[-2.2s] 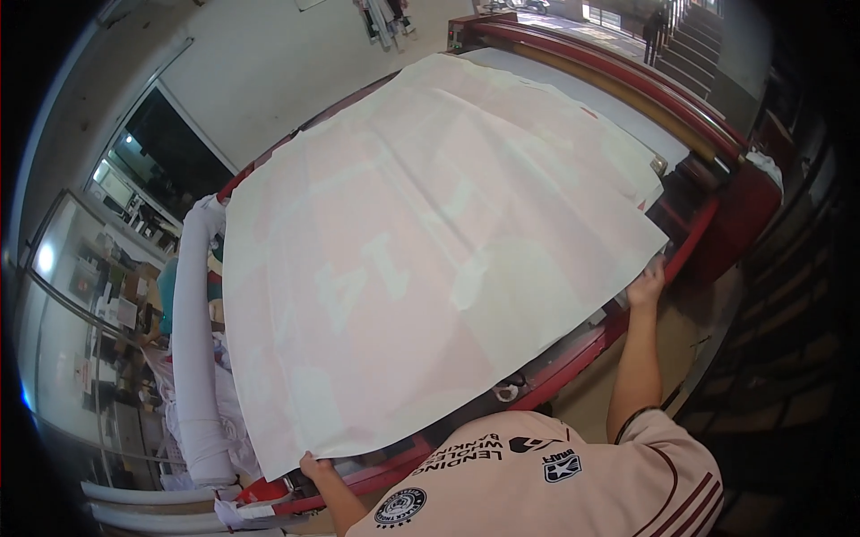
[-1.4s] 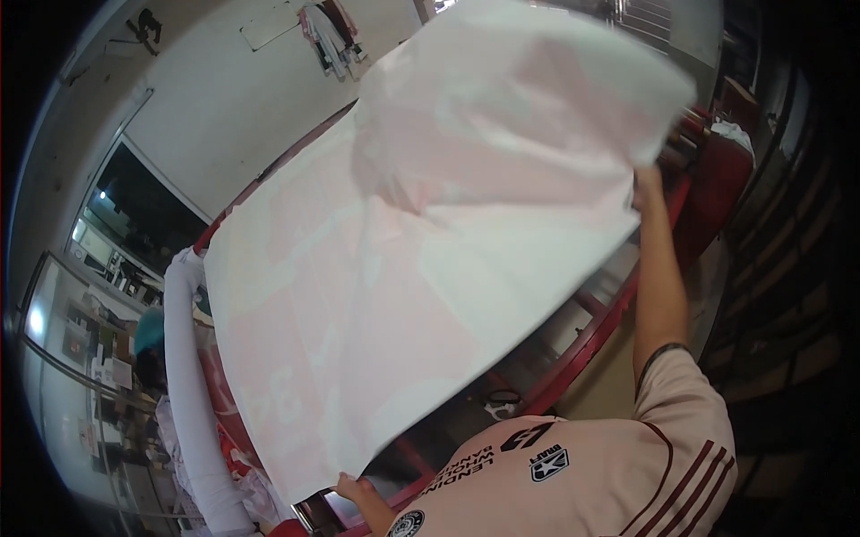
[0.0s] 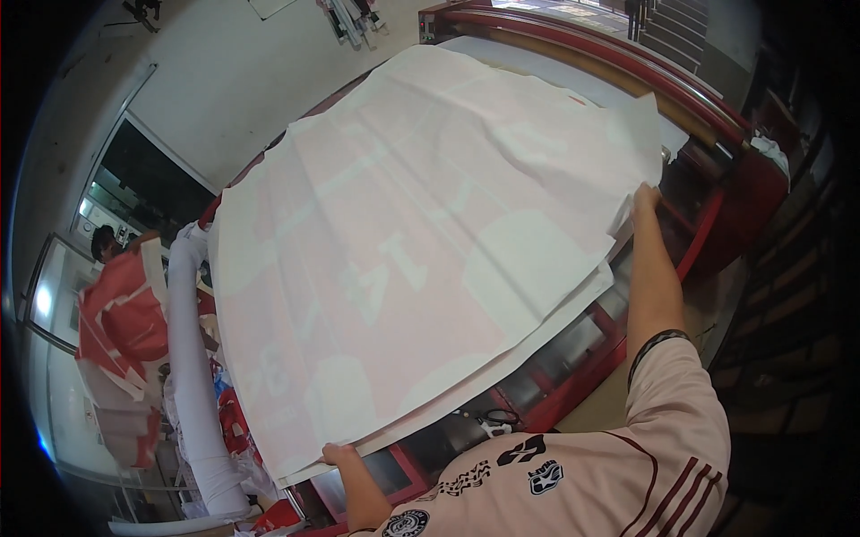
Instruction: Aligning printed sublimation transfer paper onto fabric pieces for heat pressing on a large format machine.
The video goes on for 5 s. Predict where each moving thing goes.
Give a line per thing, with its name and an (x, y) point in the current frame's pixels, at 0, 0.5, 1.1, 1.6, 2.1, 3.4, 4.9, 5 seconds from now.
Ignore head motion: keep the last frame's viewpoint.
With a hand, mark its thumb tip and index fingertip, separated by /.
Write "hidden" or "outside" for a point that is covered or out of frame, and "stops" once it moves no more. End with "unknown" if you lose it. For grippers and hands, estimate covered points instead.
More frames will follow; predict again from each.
pale pink transfer sheet with number 14: (423, 248) (403, 255) (370, 293) stops
transfer sheet with red panels and number 16: (124, 329) (124, 329) (124, 329) (124, 329) (349, 181) (292, 354) (309, 383) (322, 360)
left hand: (317, 447)/(320, 440) (332, 460)/(329, 456) (288, 418)/(270, 426) (305, 281)/(321, 294) (307, 249)/(317, 254) (415, 485)/(349, 447) (454, 393)/(430, 348) (459, 299)/(435, 259)
right hand: (647, 183)/(648, 183) (640, 199)/(650, 205) (504, 330)/(508, 305) (497, 341)/(504, 316) (497, 345)/(503, 319) (374, 85)/(374, 77) (578, 158)/(558, 133) (550, 351)/(538, 320)

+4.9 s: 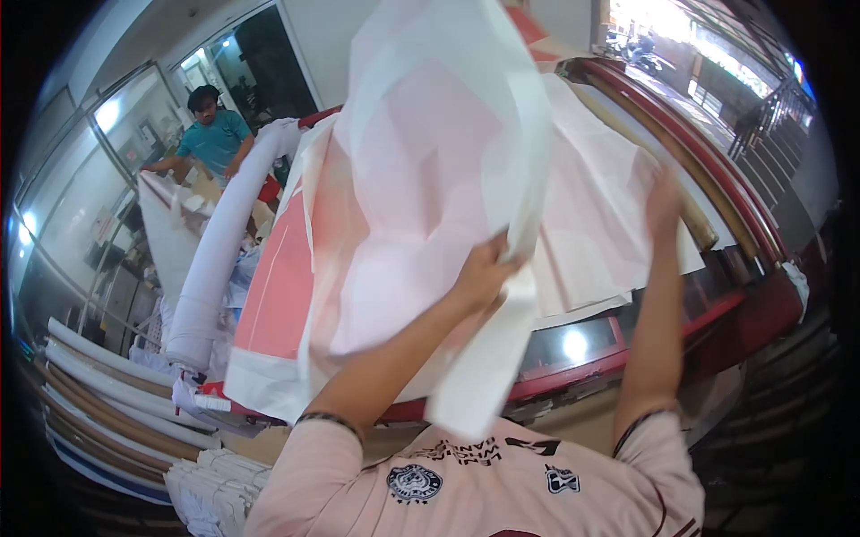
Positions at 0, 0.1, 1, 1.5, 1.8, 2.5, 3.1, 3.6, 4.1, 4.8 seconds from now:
transfer sheet with red panels and number 16: (410, 215) (425, 205) (435, 222) (392, 221) (394, 237) (432, 258) (444, 260) (473, 235) (471, 211) (487, 220)
left hand: (512, 261)/(505, 231) (535, 211)/(527, 185) (397, 328)/(395, 334) (184, 181)/(190, 186) (110, 314)/(113, 314) (217, 446)/(220, 451) (245, 389)/(245, 382) (257, 388)/(247, 392) (281, 324)/(255, 333) (311, 351)/(287, 356)
right hand: (631, 162)/(624, 147) (571, 302)/(568, 280) (589, 173)/(595, 167) (593, 76)/(601, 81) (702, 276)/(700, 269) (695, 360)/(690, 352) (702, 323)/(693, 320) (687, 300)/(687, 302) (630, 257)/(649, 261) (622, 267)/(633, 269)

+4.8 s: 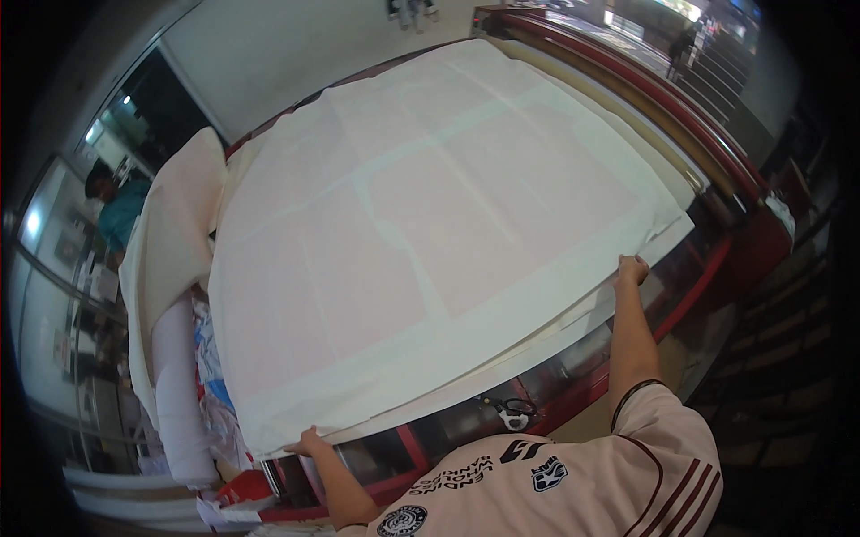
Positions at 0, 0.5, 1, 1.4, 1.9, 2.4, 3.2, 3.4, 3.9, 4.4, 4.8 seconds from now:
transfer sheet with red panels and number 16: (437, 228) (349, 248) (339, 264) (339, 264) (339, 264) (339, 264) (339, 264) (339, 264) (339, 264) hidden hidden
red-striped transfer sheet: (172, 228) (172, 228) (172, 228) (172, 228) (172, 228) (172, 228) (279, 235) (287, 251) (306, 281) (394, 263) (410, 252)
left hand: (299, 442)/(277, 454) (254, 453)/(247, 462) (202, 462)/(186, 475) (217, 455)/(195, 466) (237, 442)/(204, 447) (176, 399)/(146, 411) (176, 431)/(157, 434) (175, 471)/(158, 472) (244, 486)/(249, 498) (255, 457)/(232, 468) (266, 432)/(256, 445)
right hand: (609, 252)/(619, 250) (565, 297)/(580, 277) (514, 340)/(521, 317) (517, 337)/(524, 314) (516, 336)/(523, 312) (516, 338)/(524, 315) (484, 284)/(505, 263) (464, 238)/(481, 244) (509, 212)/(519, 207) (644, 325)/(649, 321) (612, 281)/(618, 277)

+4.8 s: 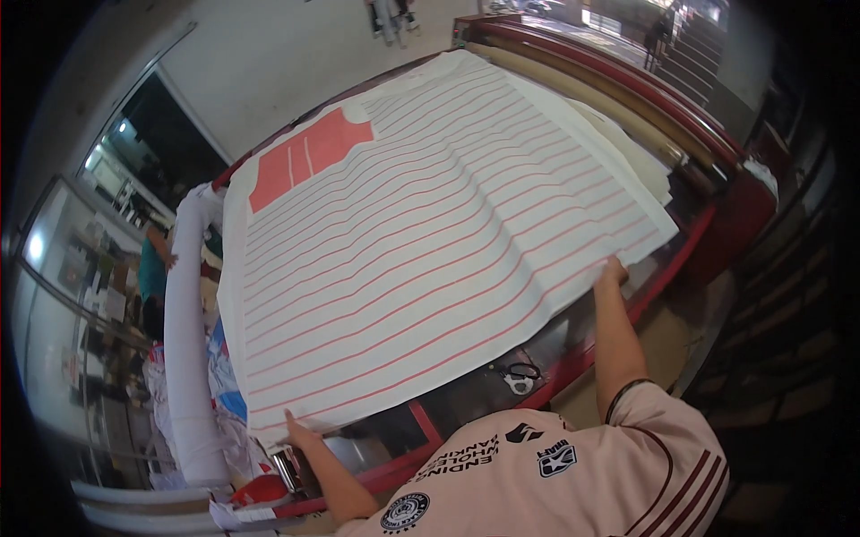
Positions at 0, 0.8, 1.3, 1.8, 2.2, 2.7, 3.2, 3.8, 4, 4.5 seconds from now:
red-striped transfer sheet: (430, 242) (432, 233) (380, 249) (377, 268) stops
pale pink transfer sheet with number 34: hidden hidden (118, 312) (118, 312) (118, 312) (118, 312) (118, 312) (118, 312) (274, 264) (290, 251)
left hand: (297, 407)/(286, 423) (331, 413)/(307, 426) (311, 419)/(308, 447) (321, 431)/(311, 435) (321, 432)/(311, 433) (321, 433)/(310, 434) (321, 432)/(310, 434) (251, 350)/(234, 370) (294, 330)/(259, 301) (269, 287)/(265, 267)
right hand: (613, 254)/(619, 252) (592, 247)/(601, 245) (590, 271)/(600, 278) (588, 272)/(588, 271) (588, 273)/(590, 273) (587, 273)/(589, 272) (585, 275)/(589, 273) (587, 275)/(591, 279) (583, 295)/(599, 293) (391, 281)/(370, 300)

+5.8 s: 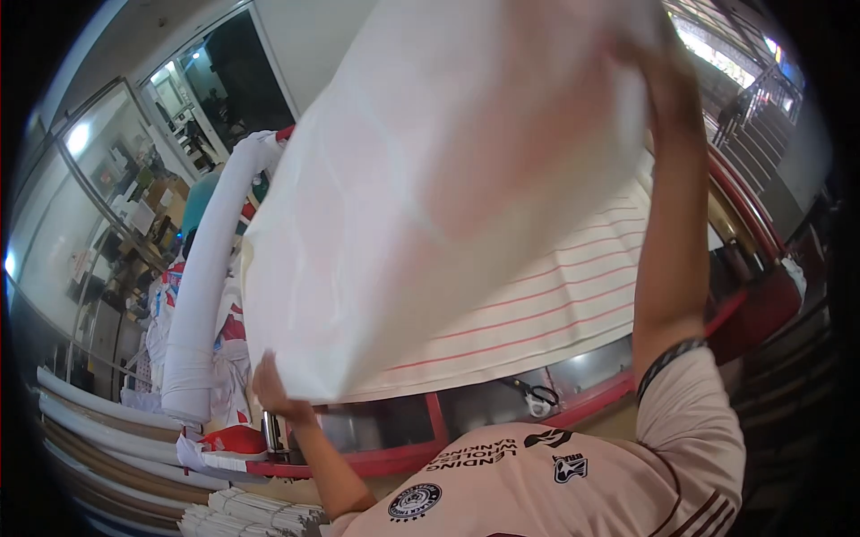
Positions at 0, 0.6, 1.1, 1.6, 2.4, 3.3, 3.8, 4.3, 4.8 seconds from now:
pale pink transfer sheet with number 34: (443, 188) (461, 285) (450, 278) (447, 249) (489, 237) (497, 284) (474, 256) (497, 271) (491, 262)
left hand: (292, 356)/(279, 345) (367, 476)/(381, 457) (321, 458)/(301, 469) (322, 443)/(295, 465) (229, 374)/(220, 366) (289, 445)/(291, 436) (246, 354)/(250, 349) (297, 401)/(294, 411) (289, 415)/(267, 433)
right hand: (611, 64)/(614, 58) (657, 358)/(658, 338) (667, 277)/(665, 263) (625, 97)/(618, 97) (709, 305)/(706, 302) (701, 353)/(696, 353) (639, 311)/(649, 305) (637, 325)/(642, 323) (642, 297)/(644, 301)

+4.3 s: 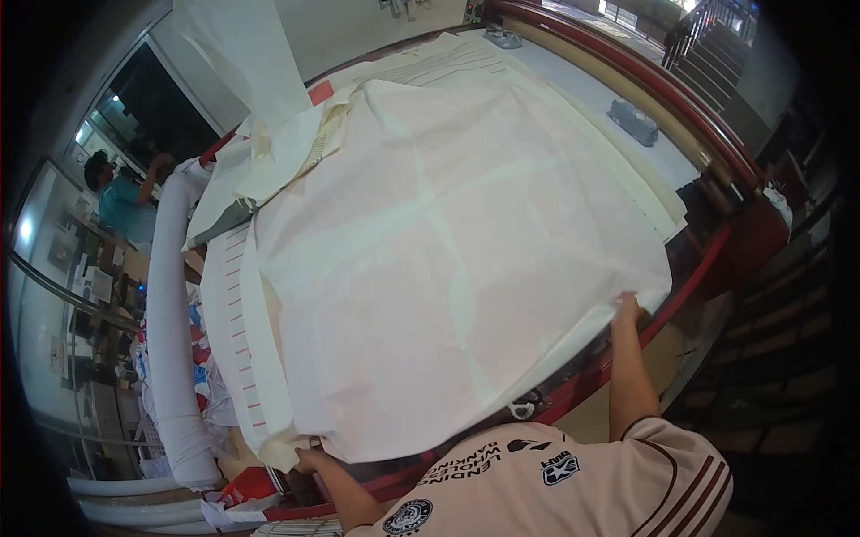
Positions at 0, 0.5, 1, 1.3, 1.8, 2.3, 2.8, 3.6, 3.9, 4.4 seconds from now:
pale pink transfer sheet with number 34: (450, 262) (441, 254) (452, 253) (450, 256) (429, 256) (428, 274) (428, 274) (428, 274) (456, 342) (472, 340)
transfer sheet with gray and yellow print: (269, 141) (269, 141) (269, 141) (269, 141) (269, 141) (269, 141) (269, 183) (376, 213) stops
left hand: (289, 447)/(291, 454) (287, 461)/(274, 483) (323, 401)/(302, 385) (285, 411)/(273, 401) (248, 421)/(238, 411) (343, 373)/(319, 359) (367, 355)/(344, 346) (289, 368)/(258, 361) (272, 355)/(257, 356) (269, 336)/(274, 341)
right hand: (614, 290)/(619, 286) (614, 260)/(617, 262) (606, 235)/(617, 236) (608, 265)/(621, 259) (599, 267)/(615, 264) (474, 212)/(470, 200) (347, 162)/(347, 159) (555, 284)/(552, 267) (606, 334)/(628, 337) (628, 321)/(632, 328)

